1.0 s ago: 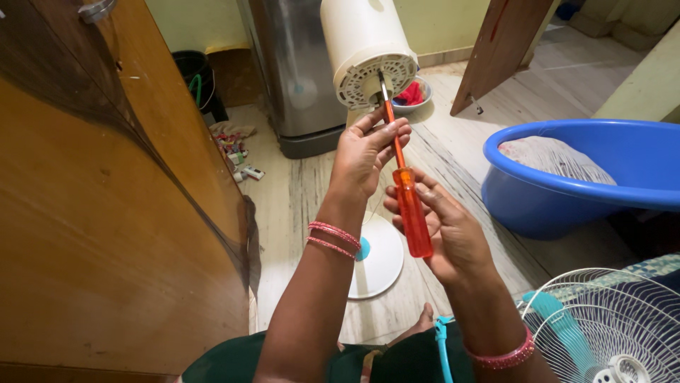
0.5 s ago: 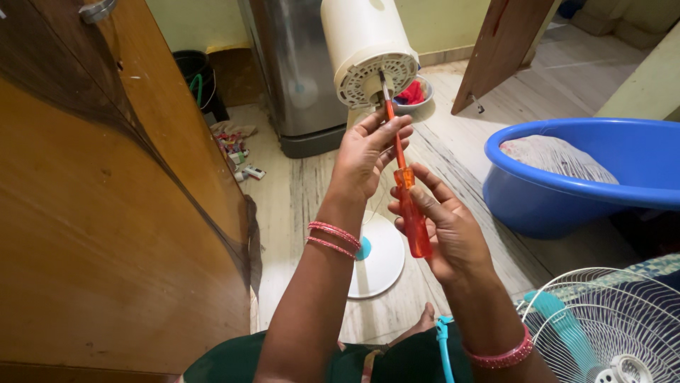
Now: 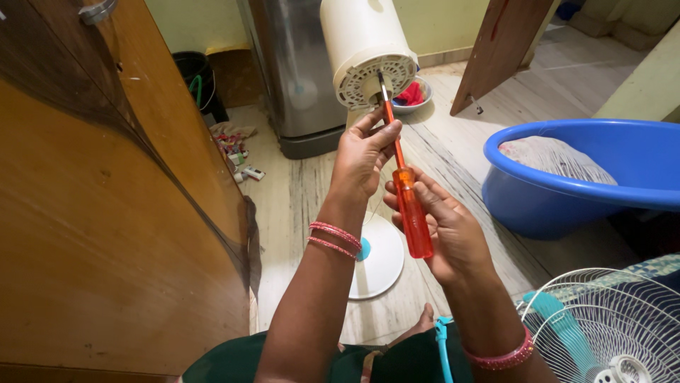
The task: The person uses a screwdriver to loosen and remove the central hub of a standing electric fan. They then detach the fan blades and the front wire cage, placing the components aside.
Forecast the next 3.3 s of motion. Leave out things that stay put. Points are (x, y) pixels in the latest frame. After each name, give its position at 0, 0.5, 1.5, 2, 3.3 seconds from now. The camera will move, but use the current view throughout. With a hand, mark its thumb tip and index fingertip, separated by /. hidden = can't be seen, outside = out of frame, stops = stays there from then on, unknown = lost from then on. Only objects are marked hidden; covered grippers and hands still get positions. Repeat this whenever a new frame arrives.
right hand: (421, 185)/(407, 170) (426, 180)/(411, 163) (430, 174)/(411, 161) stops

